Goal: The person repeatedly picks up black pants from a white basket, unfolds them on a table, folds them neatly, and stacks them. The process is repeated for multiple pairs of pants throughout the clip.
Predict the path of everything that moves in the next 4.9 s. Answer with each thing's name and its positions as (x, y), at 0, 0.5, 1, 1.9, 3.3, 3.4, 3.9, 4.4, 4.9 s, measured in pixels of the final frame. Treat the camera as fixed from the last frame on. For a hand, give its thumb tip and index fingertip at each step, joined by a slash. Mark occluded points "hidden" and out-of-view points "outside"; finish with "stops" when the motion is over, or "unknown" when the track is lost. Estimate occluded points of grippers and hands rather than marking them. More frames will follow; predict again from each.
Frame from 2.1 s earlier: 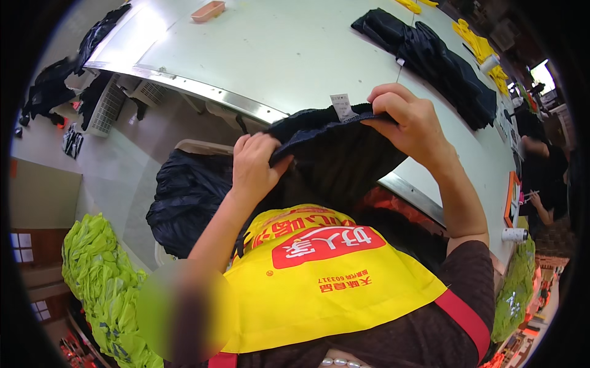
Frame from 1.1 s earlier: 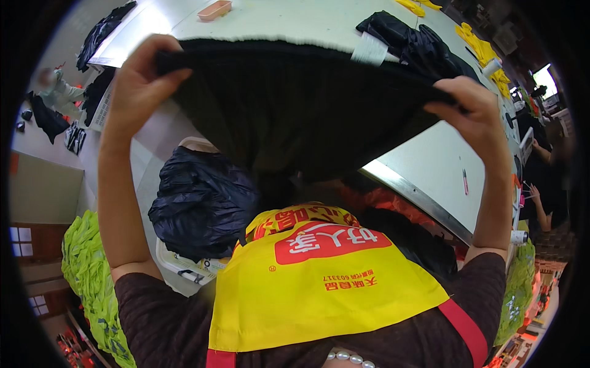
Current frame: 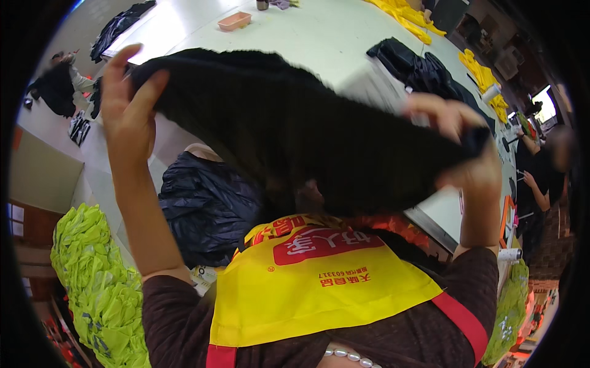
black pants: (309, 138) (330, 88) (291, 85) (376, 65) (444, 40) (397, 82) (360, 120) (343, 100) (337, 91)
left hand: (159, 69)/(138, 44) outside/(320, 7) (244, 170)/(260, 178) (264, 99)/(282, 97) (418, 51)/(404, 38) (392, 122)/(379, 111) (389, 181)/(383, 174) (261, 76)/(258, 74) (261, 47)/(257, 47)
right hand: (432, 189)/(452, 145) outside outside (473, 18)/outside (541, 135)/(541, 128) (512, 150)/(510, 143) (469, 208)/(471, 202) (397, 166)/(406, 157) (395, 176)/(396, 160)

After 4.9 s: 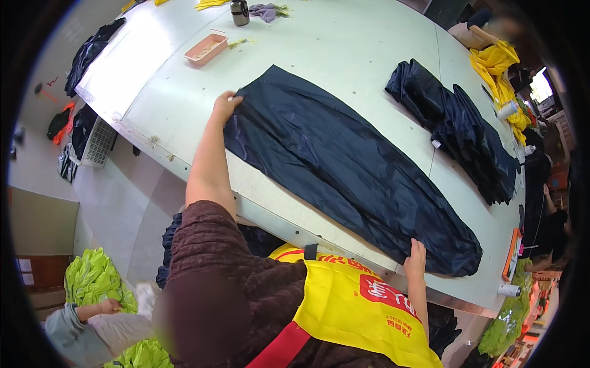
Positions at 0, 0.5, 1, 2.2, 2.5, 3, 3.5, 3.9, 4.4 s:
black pants: (350, 166) (333, 162) (365, 188) (346, 190) (343, 187) (343, 183) (340, 184) (334, 183) (333, 188)
left hand: (239, 96)/(235, 93) (207, 117)/(206, 121) (216, 136)/(214, 129) (217, 137)/(214, 129) (221, 160)/(210, 155) (214, 130)/(211, 129) (218, 146)/(210, 144) (225, 124)/(218, 120) (252, 95)/(245, 97)
right hand: (411, 255)/(413, 239) (413, 259)/(415, 242) (406, 260)/(410, 243) (426, 257)/(430, 251) stops

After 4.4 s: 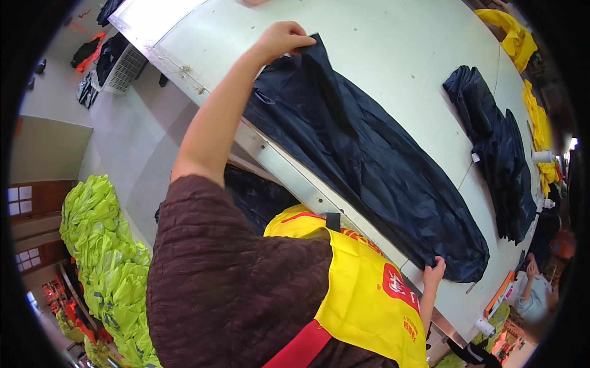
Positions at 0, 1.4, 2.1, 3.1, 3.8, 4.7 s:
black pants: (369, 166) (447, 189) (379, 178) (421, 197) (414, 191) (427, 203)
left hand: (311, 43)/(303, 43) outside (226, 62)/(232, 64) (255, 103)/(244, 79) (286, 62)/(291, 55) (292, 53)/(271, 40)
right hand: (429, 263)/(436, 258) (515, 271)/(517, 262) (416, 269)/(421, 266) (444, 273)/(457, 264) (459, 249)/(463, 256) (466, 233)/(473, 231)

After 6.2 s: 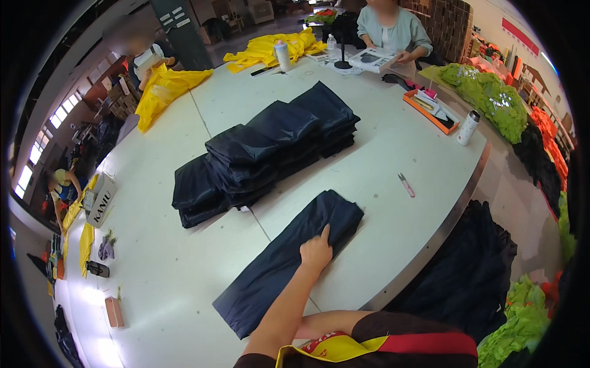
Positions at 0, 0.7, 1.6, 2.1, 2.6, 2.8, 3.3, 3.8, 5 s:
black pants: (286, 262) (299, 255) (310, 258) (307, 254) (308, 289) (289, 308) (191, 158) (199, 194) (199, 194)
left hand: (328, 245)/(328, 220) (247, 291)/(231, 281) (308, 238)/(302, 238) (310, 267)/(289, 251) (300, 302)/(273, 284) (252, 325)/(230, 323) (246, 337)/(228, 339) (246, 330)/(232, 330) outside
right hand: (289, 345)/(277, 330) (326, 220)/(332, 198) (276, 273)/(271, 269) (335, 257)/(339, 260) (313, 266)/(324, 271) (306, 288)/(306, 288) (200, 174)/(201, 175) (238, 315)/(236, 312) (278, 348)/(259, 353)

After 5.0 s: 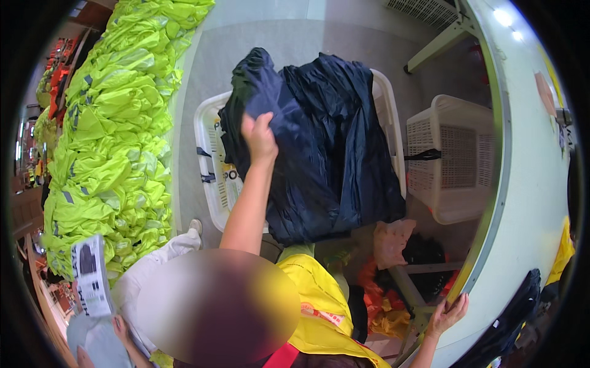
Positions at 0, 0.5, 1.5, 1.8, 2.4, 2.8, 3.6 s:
black pants: (281, 138) (441, 321) outside outside outside hidden hidden
left hand: (272, 116)/(267, 102) outside outside unknown
right hand: (448, 303)/(465, 295) (452, 354)/(459, 318) unknown

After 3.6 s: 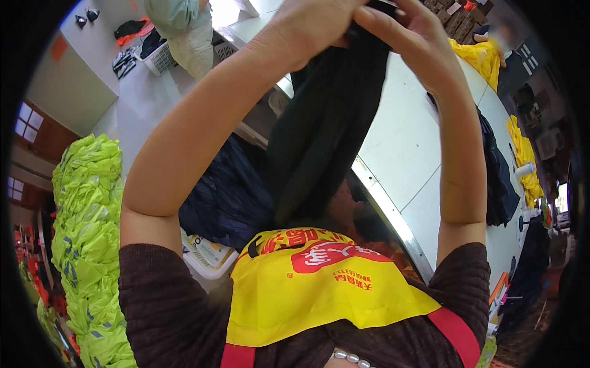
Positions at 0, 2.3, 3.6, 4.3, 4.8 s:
black pants: (323, 120) (549, 147) (395, 144) (397, 137) (400, 141)
left hand: outside/(371, 3) (507, 104)/(510, 99) (306, 85)/(295, 84) (332, 73)/(331, 71) (326, 79)/(324, 77)

